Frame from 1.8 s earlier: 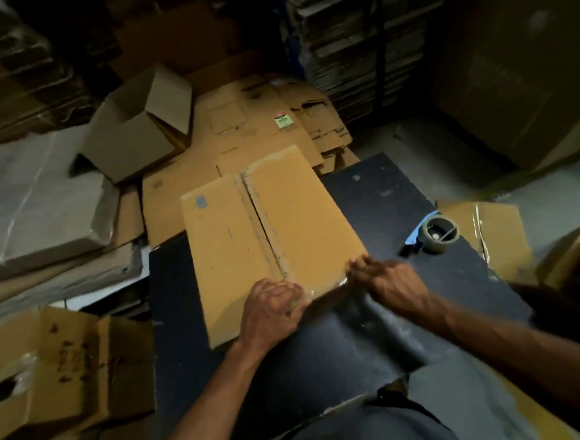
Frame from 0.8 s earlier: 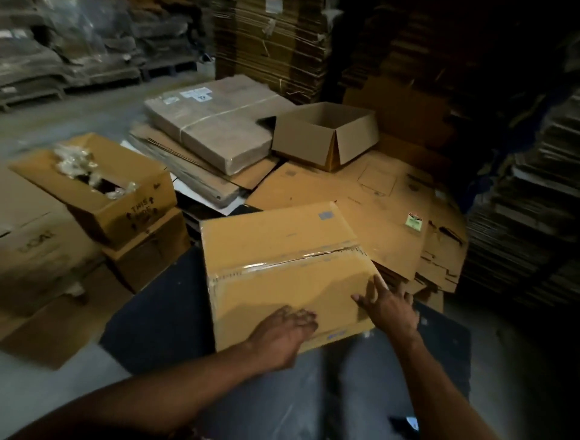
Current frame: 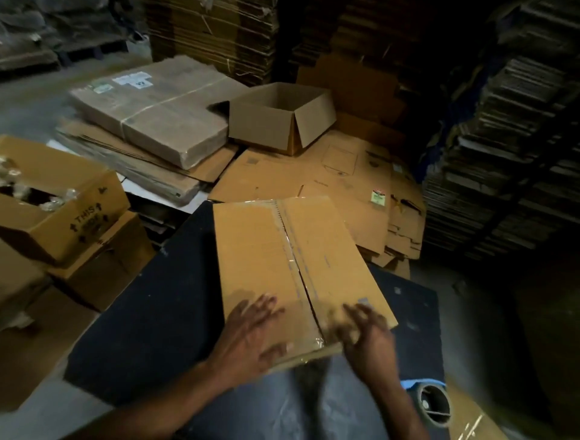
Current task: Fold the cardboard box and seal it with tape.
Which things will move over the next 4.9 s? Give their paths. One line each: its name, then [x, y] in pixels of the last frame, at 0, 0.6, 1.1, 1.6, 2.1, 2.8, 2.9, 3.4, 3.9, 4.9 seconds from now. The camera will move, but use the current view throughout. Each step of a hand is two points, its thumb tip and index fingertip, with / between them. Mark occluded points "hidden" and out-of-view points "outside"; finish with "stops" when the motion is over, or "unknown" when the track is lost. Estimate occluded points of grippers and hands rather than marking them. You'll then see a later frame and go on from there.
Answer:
closed tan cardboard box with barcode: [295, 277] [302, 279] [297, 279] [304, 279] [307, 268] stops
blue tape dispenser with tape roll: [429, 400] [429, 400] [458, 405] outside [368, 390] [265, 344] [269, 348] [257, 347] [243, 343] [233, 341]
left hand: [287, 341]/[279, 312] [301, 350]/[302, 319] [368, 363]/[360, 317] [381, 378]/[369, 391] [311, 342]/[320, 362] [194, 315]/[196, 323] [194, 317]/[196, 324] [206, 317]/[203, 323] [202, 315]/[202, 320] [211, 320]/[212, 332]
right hand: [341, 322]/[345, 303] [388, 341]/[391, 343] [440, 395]/[431, 365] [421, 427]/[426, 412] [351, 403]/[345, 351] [286, 345]/[261, 316] [294, 347]/[269, 320] [281, 339]/[260, 318] [280, 338]/[256, 316] [276, 338]/[253, 318]

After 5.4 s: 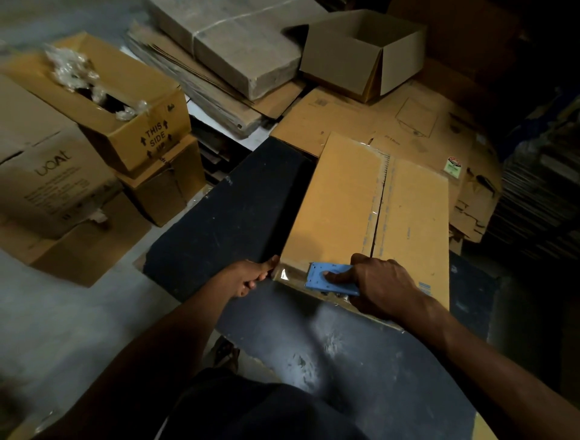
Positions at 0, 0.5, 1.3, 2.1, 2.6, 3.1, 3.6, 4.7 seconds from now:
closed tan cardboard box with barcode: [373, 222] [377, 222] [379, 231] [372, 230] [382, 236] [381, 235] [382, 236] [418, 246]
blue tape dispenser with tape roll: [335, 280] [337, 283] [412, 312] [428, 322] [481, 340] [480, 341] [519, 354] [477, 349]
left hand: [279, 258]/[262, 274] [293, 273]/[304, 256] [308, 272]/[310, 258] [359, 311]/[380, 295] [374, 300]/[385, 292] [424, 344]/[415, 316] [381, 337]/[415, 317] [457, 353]/[450, 320]
right hand: [342, 284]/[322, 262] [351, 296]/[326, 269] [434, 325]/[405, 297] [449, 338]/[424, 307] [502, 357]/[467, 325] [496, 354]/[468, 324] [543, 371]/[509, 335] [484, 350]/[473, 331]

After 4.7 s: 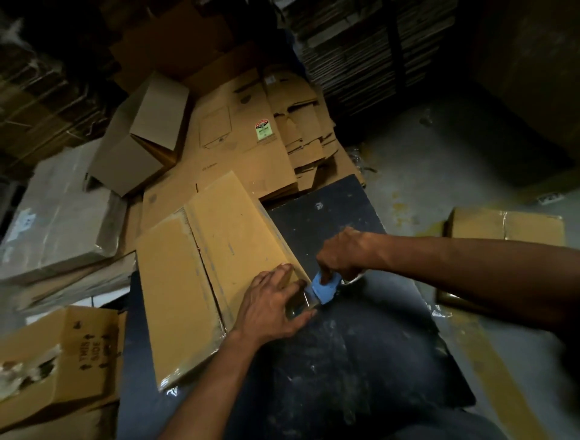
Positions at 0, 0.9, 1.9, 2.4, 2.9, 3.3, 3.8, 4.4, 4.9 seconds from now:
closed tan cardboard box with barcode: [216, 272] [231, 264] [210, 286] [207, 286] [209, 282] [209, 291] stops
blue tape dispenser with tape roll: [333, 282] [383, 286] [375, 274] stops
left hand: [312, 311]/[302, 283] [325, 297]/[318, 274] [295, 268]/[305, 265] [295, 270]/[303, 267] [294, 271]/[303, 266] [295, 269]/[304, 265] [296, 269]/[305, 265] [296, 268]/[305, 265] [281, 268]/[289, 256]
right hand: [330, 283]/[325, 268] [380, 277]/[362, 281] [304, 319]/[321, 278] [268, 319]/[304, 297] [272, 318]/[305, 294] [307, 301]/[309, 290] [300, 295]/[305, 282] [288, 304]/[302, 281] [284, 289]/[302, 259]

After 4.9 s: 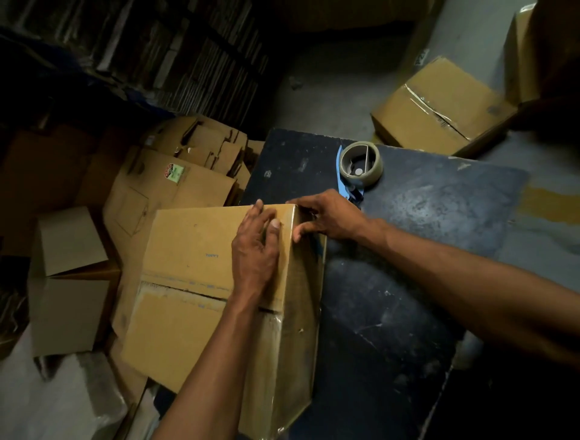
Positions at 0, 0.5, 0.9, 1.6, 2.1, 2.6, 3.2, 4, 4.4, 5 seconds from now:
closed tan cardboard box with barcode: [227, 304] [218, 302] [214, 308] [213, 315] [212, 314] [211, 307] [211, 310] [199, 321] [194, 327] [204, 328]
left hand: [274, 222]/[272, 208] [270, 262]/[265, 238] [270, 261]/[262, 236] [234, 324]/[229, 300] [269, 429]/[250, 387] [267, 415]/[251, 381] [281, 409]/[247, 374] [270, 401]/[259, 375] [263, 403]/[254, 375] [207, 378]/[182, 388]
right hand: [294, 239]/[286, 204] [293, 262]/[282, 184] [286, 273]/[288, 197] [279, 334]/[253, 263] [279, 384]/[242, 317] [275, 406]/[240, 348] [302, 374]/[248, 351] [276, 387]/[252, 352] [277, 382]/[251, 355] [244, 256]/[244, 215]

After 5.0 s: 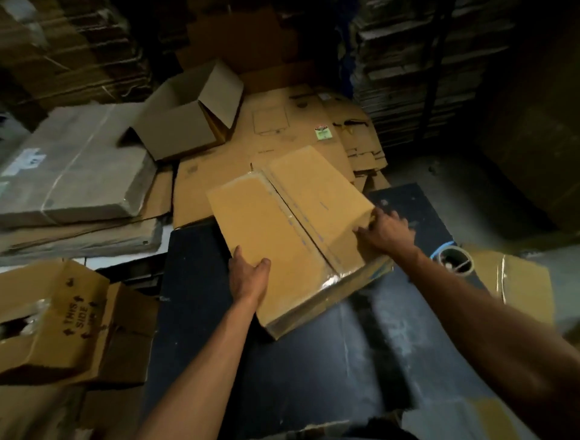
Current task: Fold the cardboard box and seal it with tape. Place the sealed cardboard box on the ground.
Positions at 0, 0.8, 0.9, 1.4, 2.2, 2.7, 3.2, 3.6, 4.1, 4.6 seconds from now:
closed tan cardboard box with barcode: [299, 236] [295, 280] [295, 268] [467, 227] outside [546, 278] [535, 284] [517, 245] stops
left hand: [267, 259]/[240, 247] [230, 264]/[203, 263] [231, 252]/[206, 247] [395, 175]/[355, 155] outside/[568, 183] [521, 253]/[496, 252] [513, 270]/[490, 258] [553, 238]/[536, 239] [354, 161]/[355, 159] [208, 156]/[211, 157]
right hand: [354, 230]/[373, 210] [320, 233]/[348, 215] [324, 227]/[351, 209] outside outside outside [564, 295]/[568, 295] [563, 261]/[559, 259] [406, 161]/[400, 158] [234, 140]/[234, 137]

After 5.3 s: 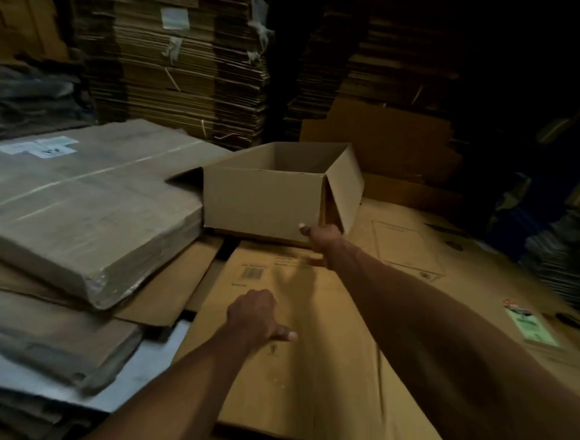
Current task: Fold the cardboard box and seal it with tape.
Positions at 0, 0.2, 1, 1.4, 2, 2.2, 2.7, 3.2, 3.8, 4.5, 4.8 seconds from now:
left hand: [297, 335]/[267, 315] [295, 339]/[267, 315] [496, 67]/[357, 127] unknown
right hand: [295, 228]/[309, 232] [292, 222]/[305, 231] outside unknown

